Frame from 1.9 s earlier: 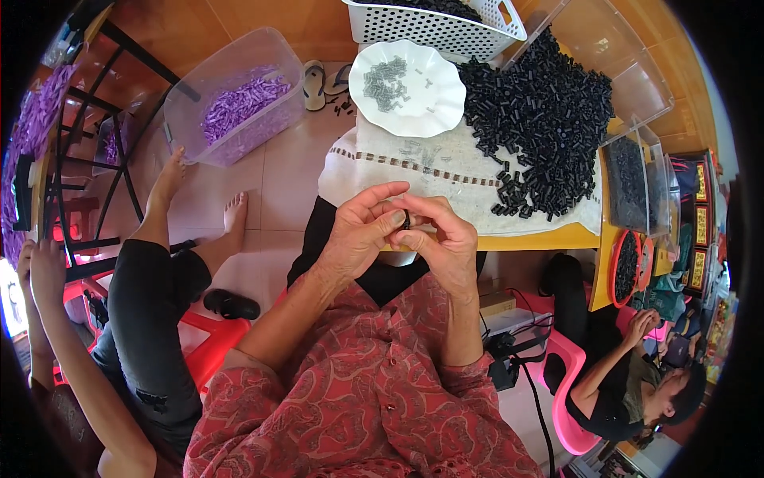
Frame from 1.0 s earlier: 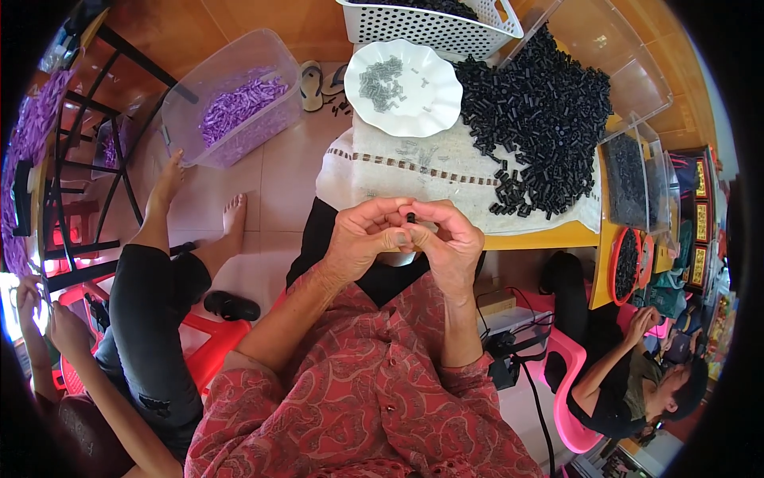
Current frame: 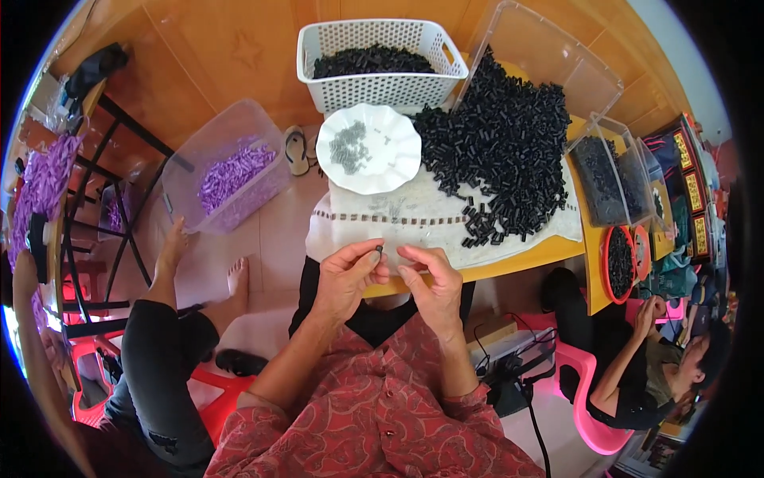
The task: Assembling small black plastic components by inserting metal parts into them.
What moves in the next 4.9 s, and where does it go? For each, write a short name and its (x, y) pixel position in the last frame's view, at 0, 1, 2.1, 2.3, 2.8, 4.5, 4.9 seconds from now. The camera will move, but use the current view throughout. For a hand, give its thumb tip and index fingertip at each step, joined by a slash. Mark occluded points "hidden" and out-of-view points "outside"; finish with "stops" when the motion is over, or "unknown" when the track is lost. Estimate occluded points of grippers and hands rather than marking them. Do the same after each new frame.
small black plastic piece: hidden hidden (432, 234) (428, 243) (420, 240) (410, 239) (405, 249)
left hand: (374, 255)/(381, 241) (374, 209)/(383, 196) (375, 280)/(387, 266) (374, 278)/(387, 265) (375, 278)/(387, 265) (403, 239)/(414, 232) (397, 256)/(404, 244)
right hand: (404, 271)/(408, 249) (452, 254)/(454, 248) (433, 241)/(435, 229) (435, 236)/(435, 226) (408, 235)/(408, 230) (441, 267)/(440, 259) (429, 273)/(428, 263)

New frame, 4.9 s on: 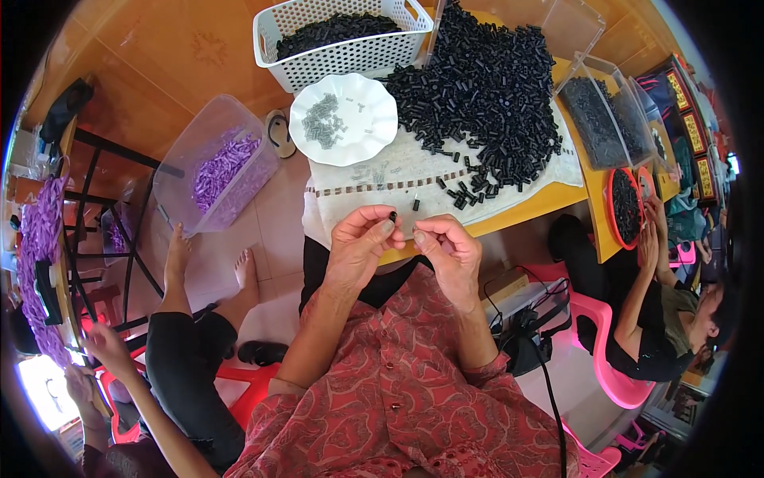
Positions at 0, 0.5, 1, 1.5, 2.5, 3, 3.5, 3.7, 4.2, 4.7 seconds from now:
small black plastic piece: (393, 216) (408, 232) (412, 240) (409, 249) (404, 236) (398, 231) (397, 230) (390, 228) stops
small black plastic piece: hidden hidden hidden hidden hidden hidden hidden (414, 205) (401, 228) (397, 229)
left hand: (385, 225)/(390, 211) (404, 240)/(407, 223) (405, 246)/(410, 232) (403, 252)/(410, 240) (396, 239)/(403, 225) (392, 237)/(396, 217) (389, 239)/(391, 217) (383, 236)/(385, 215) (379, 234)/(382, 211) (378, 234)/(379, 212)
right hand: (421, 238)/(419, 226) (422, 239)/(420, 229) (424, 245)/(423, 238) (417, 254)/(417, 245) (417, 238)/(415, 238) (454, 158)/(454, 149) (440, 177)/(440, 170) (420, 210)/(421, 202) (406, 231)/(407, 224) (405, 230)/(403, 226)

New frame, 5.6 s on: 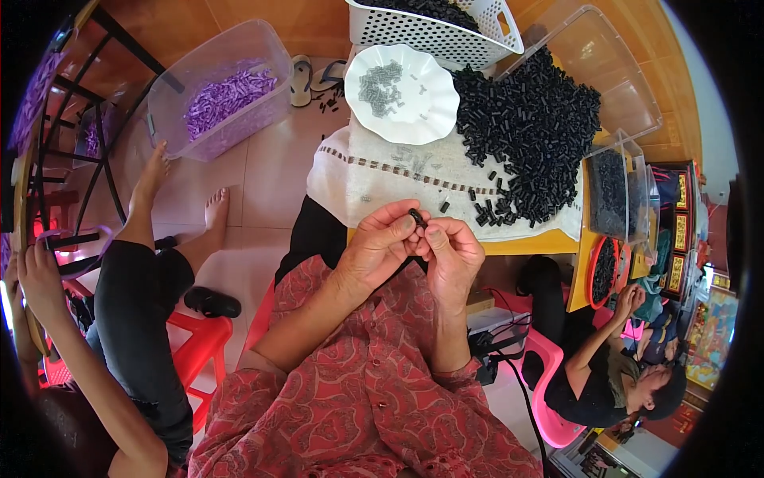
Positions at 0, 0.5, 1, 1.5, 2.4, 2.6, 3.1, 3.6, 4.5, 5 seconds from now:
small black plastic piece: (414, 215) (417, 217) (417, 222) (420, 225) (425, 222) (426, 234) (420, 227) stops
left hand: (405, 220)/(413, 202) (408, 223)/(416, 205) (409, 228)/(417, 212) (407, 227)/(419, 201) (422, 243)/(421, 205) (421, 237)/(424, 209) (409, 224)/(423, 202) (410, 225)/(425, 209) stops
right hand: (433, 227)/(430, 225) (433, 230)/(431, 228) (426, 232)/(429, 233) (419, 235)/(435, 212) (423, 232)/(433, 217) (431, 230)/(435, 221) (412, 242)/(430, 219) (410, 244)/(430, 225) (419, 239)/(434, 238) (418, 240)/(434, 238)

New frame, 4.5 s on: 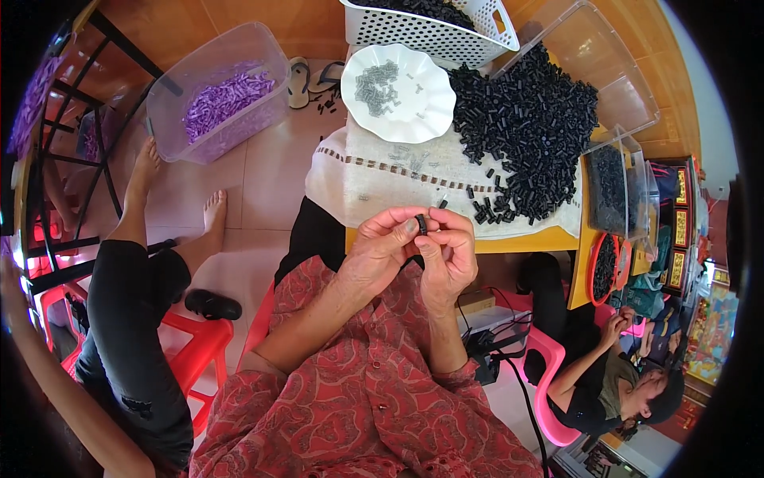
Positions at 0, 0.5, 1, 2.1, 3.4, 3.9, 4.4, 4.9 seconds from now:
left hand: (408, 223)/(421, 210) (408, 225)/(421, 213) (409, 223)/(415, 196) (423, 251)/(427, 214) (409, 225)/(416, 204) (391, 141)/(397, 128) outside (395, 177)/(400, 163)
right hand: (417, 237)/(432, 236) (416, 238)/(432, 236) (410, 236)/(427, 215) (418, 241)/(433, 226) (422, 236)/(428, 219) (419, 223)/(420, 215) (412, 223)/(414, 214) (451, 207)/(455, 197)

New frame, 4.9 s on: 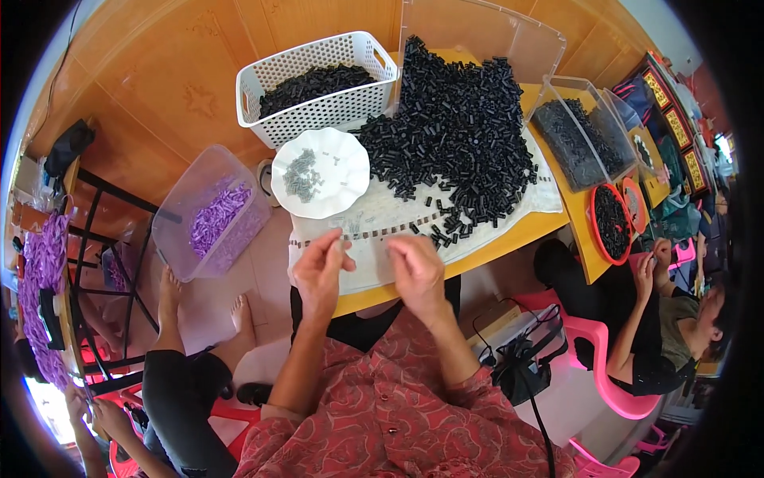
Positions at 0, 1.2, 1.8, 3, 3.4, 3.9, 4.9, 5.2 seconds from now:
small black plastic piece: (389, 251) (389, 251) (389, 251) (384, 259) (373, 270) (355, 265) (340, 261) (350, 264)
left hand: (338, 245)/(340, 232) (360, 274)/(357, 261) (360, 275)/(357, 261) (364, 275)/(363, 261) (365, 276)/(370, 257) (352, 274)/(353, 258) (337, 269)/(339, 252) (341, 271)/(346, 255)
right hand: (398, 250)/(394, 240) (413, 217)/(413, 212) (416, 246)/(414, 238) (388, 268)/(390, 253) (379, 281)/(375, 264) (378, 262)/(374, 252) (360, 241)/(362, 238) (363, 256)/(366, 256)

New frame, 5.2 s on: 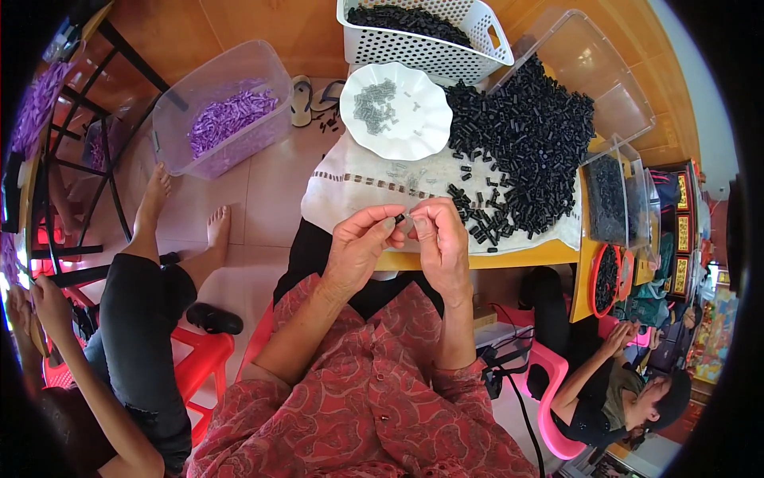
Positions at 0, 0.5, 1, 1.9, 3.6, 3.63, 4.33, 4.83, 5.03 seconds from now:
small black plastic piece: (399, 219) (408, 230) (405, 230) (399, 230) (409, 232) stops
small black plastic piece: hidden hidden hidden (441, 210) (415, 236) stops
left hand: (387, 223)/(398, 208) (398, 230)/(412, 222) (396, 242)/(411, 235) (389, 229)/(405, 218) (400, 235)/(409, 222) stops
right hand: (419, 216)/(421, 218) (423, 226)/(426, 229) (411, 242)/(420, 248) (445, 216)/(450, 211) (419, 244)/(422, 234) stops

